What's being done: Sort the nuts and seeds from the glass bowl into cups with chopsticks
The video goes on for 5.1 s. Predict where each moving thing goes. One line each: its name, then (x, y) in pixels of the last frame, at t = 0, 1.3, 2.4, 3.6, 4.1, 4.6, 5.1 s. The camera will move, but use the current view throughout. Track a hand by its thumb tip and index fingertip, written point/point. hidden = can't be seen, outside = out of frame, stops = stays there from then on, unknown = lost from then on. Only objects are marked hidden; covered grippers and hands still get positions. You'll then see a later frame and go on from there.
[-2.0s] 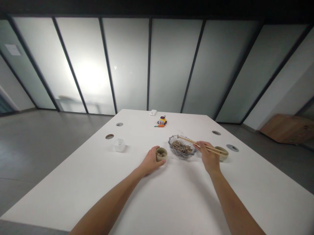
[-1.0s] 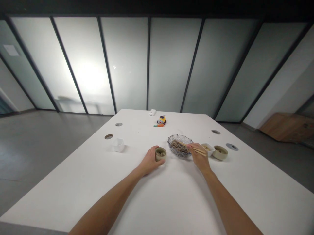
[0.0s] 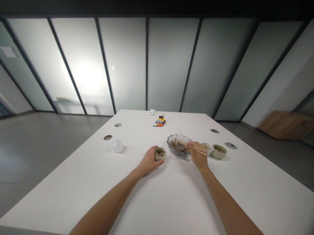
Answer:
right hand: (189, 143)/(186, 146) (186, 146)/(184, 148) (191, 144)/(188, 147) (190, 144)/(187, 147) (192, 143)/(189, 147) (196, 141)/(191, 145) (188, 142)/(184, 146)

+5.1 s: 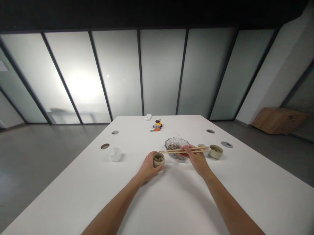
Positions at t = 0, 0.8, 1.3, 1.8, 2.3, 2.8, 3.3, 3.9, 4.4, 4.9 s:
pair of wooden chopsticks: (184, 150) (187, 150) (187, 151) (192, 148) (188, 148) (187, 150) (186, 151) (189, 150) (190, 150) (192, 147)
right hand: (186, 145)/(182, 149) (184, 148)/(183, 151) (184, 149)/(182, 151) (191, 143)/(190, 146) (190, 143)/(187, 147) (184, 148)/(182, 149) (182, 148)/(180, 150) (187, 146)/(184, 149) (186, 146)/(184, 149) (192, 142)/(189, 145)

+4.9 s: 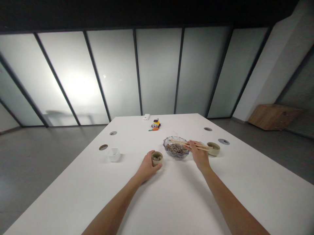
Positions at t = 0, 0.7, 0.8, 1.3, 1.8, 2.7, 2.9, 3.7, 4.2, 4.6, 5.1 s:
pair of wooden chopsticks: (190, 145) (188, 148) (186, 149) (184, 150) (187, 145) (185, 149) (187, 149) (190, 146) (185, 149) (189, 146) (186, 147)
right hand: (189, 140)/(187, 144) (184, 145)/(182, 148) (181, 146)/(180, 149) (180, 147)/(179, 149) (189, 141)/(185, 145) (182, 147)/(180, 150) (184, 146)/(182, 149) (188, 141)/(186, 145) (182, 148)/(180, 150) (186, 144)/(184, 147) (188, 141)/(185, 146)

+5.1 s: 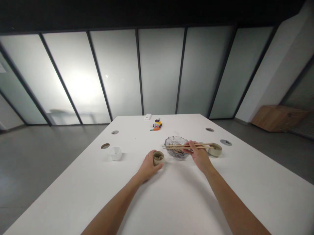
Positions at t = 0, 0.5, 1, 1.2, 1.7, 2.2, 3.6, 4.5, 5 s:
right hand: (190, 141)/(186, 146) (179, 148)/(178, 149) (187, 142)/(185, 145) (190, 140)/(187, 144) (180, 147)/(179, 148) (180, 146)/(179, 148) (180, 149)/(179, 151) (184, 144)/(182, 149) (180, 147)/(179, 150)

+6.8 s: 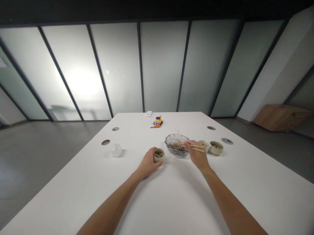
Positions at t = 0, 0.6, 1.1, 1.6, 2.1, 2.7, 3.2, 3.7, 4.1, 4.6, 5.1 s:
right hand: (185, 143)/(183, 145) (183, 146)/(181, 147) (181, 147)/(179, 149) (181, 148)/(178, 149) (189, 140)/(187, 143) (188, 141)/(186, 144) (183, 146)/(182, 147) (184, 145)/(182, 147) (185, 144)/(183, 146) (189, 140)/(185, 143) (181, 145)/(180, 146)

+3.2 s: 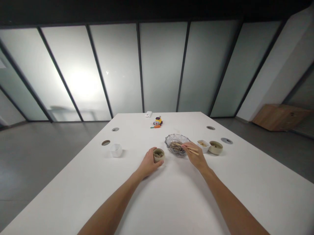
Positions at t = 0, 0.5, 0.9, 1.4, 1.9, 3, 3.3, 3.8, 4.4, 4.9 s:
right hand: (182, 146)/(181, 148) (183, 145)/(182, 147) (184, 144)/(183, 146) (188, 140)/(184, 143) (181, 145)/(179, 146) (189, 140)/(186, 141) (184, 142)/(182, 145) (181, 146)/(180, 149) (188, 141)/(185, 144) (186, 144)/(185, 146)

